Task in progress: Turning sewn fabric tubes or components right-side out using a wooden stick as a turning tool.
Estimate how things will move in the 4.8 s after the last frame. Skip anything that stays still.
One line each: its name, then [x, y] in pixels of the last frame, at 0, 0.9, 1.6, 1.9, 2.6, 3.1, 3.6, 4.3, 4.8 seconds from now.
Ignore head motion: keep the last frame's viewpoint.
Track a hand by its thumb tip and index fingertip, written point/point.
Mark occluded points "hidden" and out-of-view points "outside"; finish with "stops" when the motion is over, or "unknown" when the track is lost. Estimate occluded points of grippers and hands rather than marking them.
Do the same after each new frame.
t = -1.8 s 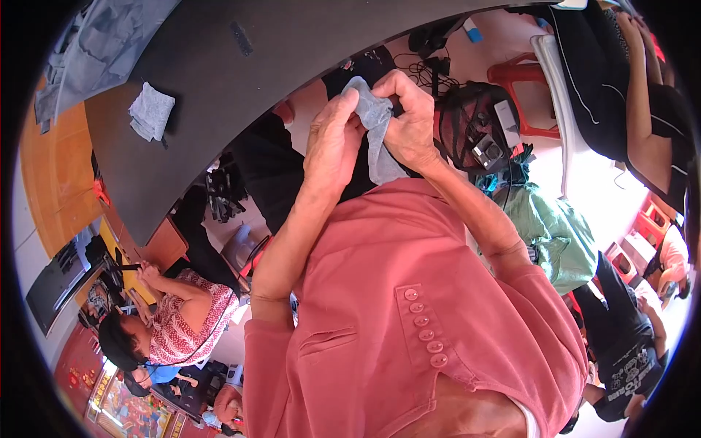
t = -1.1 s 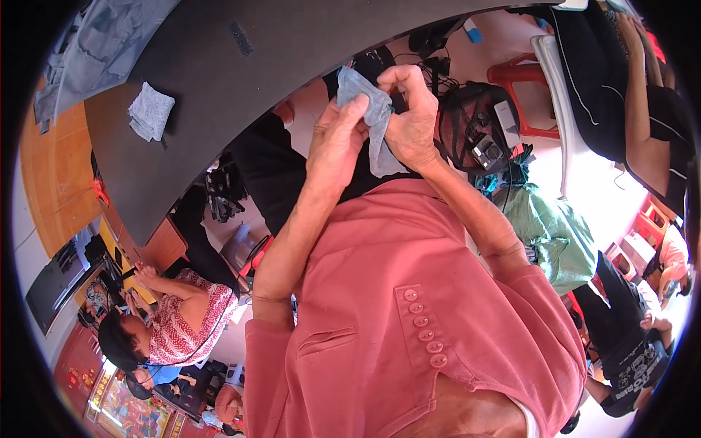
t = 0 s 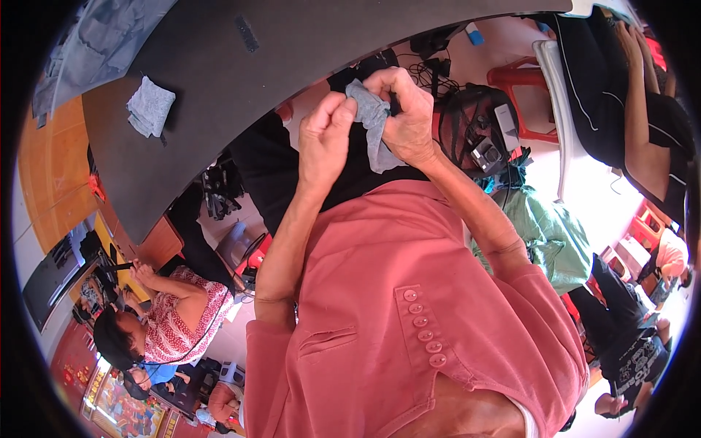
gray and dark green sewn fabric piece: [372, 118] [369, 120] [367, 94] [369, 99] [366, 113] [363, 95] [364, 99] [348, 115] [355, 107]
left hand: [351, 101]/[352, 108] [343, 99]/[342, 94] [363, 118]/[357, 97] [351, 103]/[354, 90] [353, 113]/[355, 101] [349, 101]/[351, 91] [349, 102]/[354, 88] [348, 111]/[357, 101] [344, 110]/[345, 92]
right hand: [359, 100]/[376, 93] [357, 105]/[364, 88] [367, 92]/[376, 79] [367, 97]/[376, 90] [367, 111]/[368, 99] [364, 96]/[366, 86] [362, 99]/[362, 87] [374, 93]/[343, 82] [400, 91]/[359, 75]

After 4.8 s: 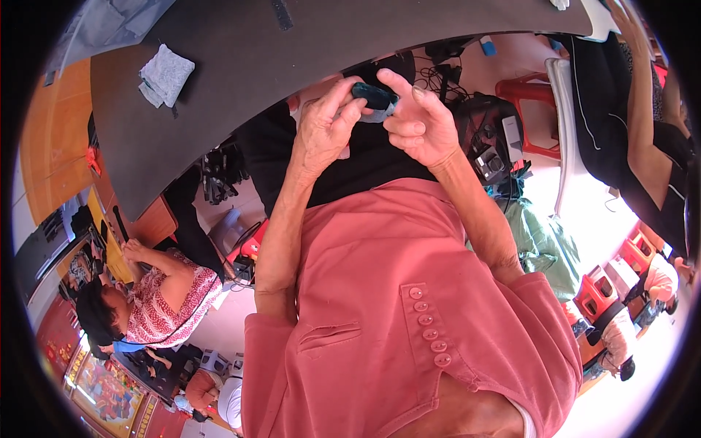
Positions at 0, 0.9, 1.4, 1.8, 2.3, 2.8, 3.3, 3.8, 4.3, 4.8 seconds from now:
gray and dark green sewn fabric piece: [373, 101] [373, 102] [375, 104] [372, 100] [378, 110] [361, 104] [360, 104] [360, 106] [355, 103] [389, 93]
left hand: [362, 102]/[365, 85] [357, 102]/[359, 81] [354, 105]/[352, 110] [350, 103]/[351, 98] [356, 108]/[354, 109] [342, 103]/[346, 98] [334, 106]/[342, 99] [345, 103]/[346, 101] [325, 102]/[332, 97] [338, 98]/[348, 94]
right hand: [420, 91]/[381, 71] [422, 90]/[391, 81] [423, 97]/[393, 88] [419, 88]/[389, 87] [408, 99]/[382, 97] [391, 94]/[371, 97] [404, 96]/[375, 93] [390, 99]/[368, 96] [395, 107]/[368, 94] [354, 145]/[356, 111]

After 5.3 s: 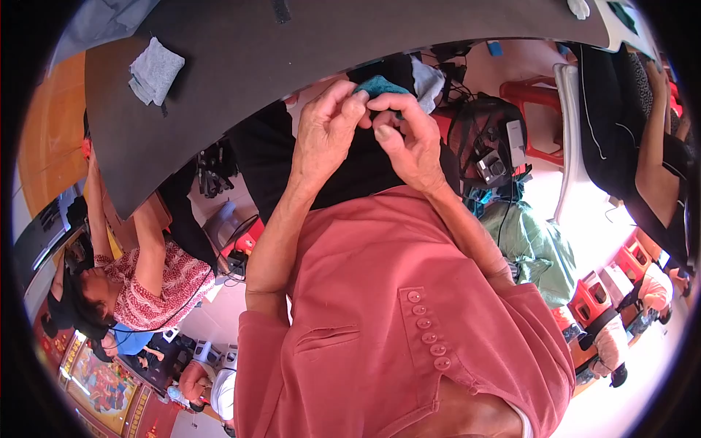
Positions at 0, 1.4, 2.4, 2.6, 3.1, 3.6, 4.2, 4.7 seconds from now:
gray and dark green sewn fabric piece: [396, 88] [386, 127] [396, 136] [395, 123] [384, 127] [375, 121] [379, 105] [376, 103]
left hand: [354, 101]/[361, 109] [356, 124]/[374, 117] [375, 124]/[393, 116] [369, 115]/[385, 111] [377, 111]/[393, 102] [366, 102]/[377, 95] [342, 99]/[354, 93] [353, 97]/[351, 86]
right hand: [376, 124]/[377, 104] [404, 114]/[379, 99] [410, 121]/[396, 113] [397, 132]/[393, 115] [402, 134]/[395, 105] [397, 125]/[395, 100] [401, 109]/[400, 89] [397, 106]/[390, 85]

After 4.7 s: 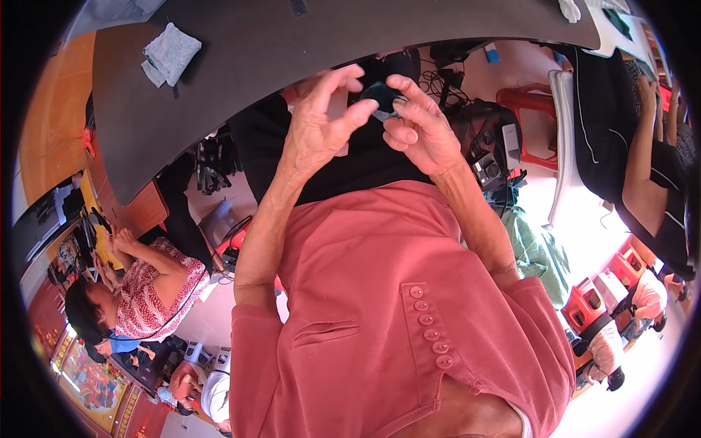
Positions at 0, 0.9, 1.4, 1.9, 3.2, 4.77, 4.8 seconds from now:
gray and dark green sewn fabric piece: [380, 100] [371, 101] [366, 108] [360, 94] [353, 108] [385, 102] [385, 103]
left hand: [358, 93]/[357, 83] [346, 109]/[353, 86] [327, 101]/[337, 91] [362, 122]/[370, 108] [328, 110]/[328, 88] [366, 112]/[367, 105] [366, 112]/[366, 106]
right hand: [400, 103]/[394, 83] [390, 117]/[376, 70] [360, 149]/[342, 104] [405, 94]/[372, 74] [371, 111]/[361, 81] [386, 91]/[370, 90] [386, 89]/[369, 88]

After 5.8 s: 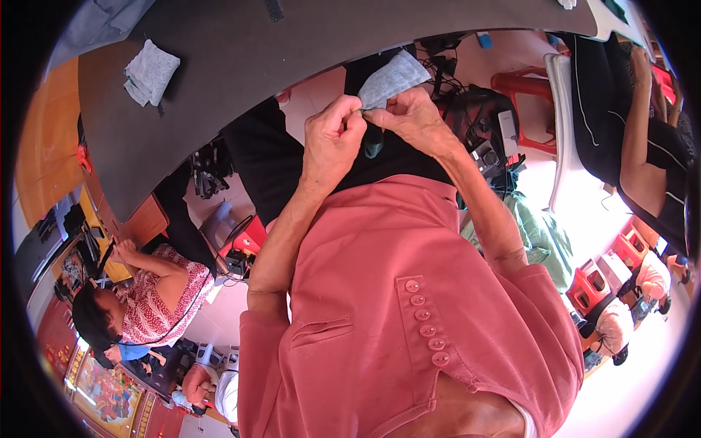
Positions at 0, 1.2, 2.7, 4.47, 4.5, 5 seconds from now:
gray and dark green sewn fabric piece: [383, 90] [373, 73] [368, 90] [364, 94] [365, 92] [398, 58]
left hand: [358, 116]/[360, 109] [376, 90]/[389, 97] [364, 99]/[364, 102] [361, 106]/[361, 102] [362, 109]/[362, 106] [379, 95]/[371, 98]
right hand: [369, 114]/[376, 118] [373, 83]/[388, 64] [382, 90]/[370, 77] [365, 106]/[364, 102] [367, 105]/[364, 103] [380, 77]/[389, 77]

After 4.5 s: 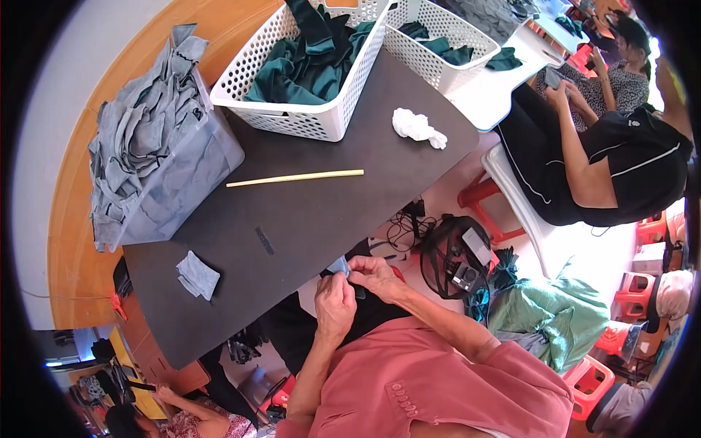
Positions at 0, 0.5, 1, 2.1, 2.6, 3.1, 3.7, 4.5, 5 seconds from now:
gray and dark green sewn fabric piece: [342, 268] [355, 237] [338, 257] [348, 241] [346, 245] [350, 247] [353, 247] [353, 253] [353, 258]
left hand: [343, 281]/[342, 279] [350, 269]/[345, 272] [366, 289]/[361, 295] [355, 253]/[360, 244] [340, 242]/[355, 240] [349, 252]/[357, 247] [358, 245]/[367, 242] [354, 244]/[360, 243] [346, 240]/[355, 247]
right hand: [346, 277]/[345, 275] [348, 254]/[355, 252] [343, 256]/[340, 244] [352, 250]/[355, 230] [351, 253]/[355, 232] [349, 251]/[351, 231] [352, 246]/[362, 223] [356, 249]/[359, 237] [352, 253]/[356, 248]

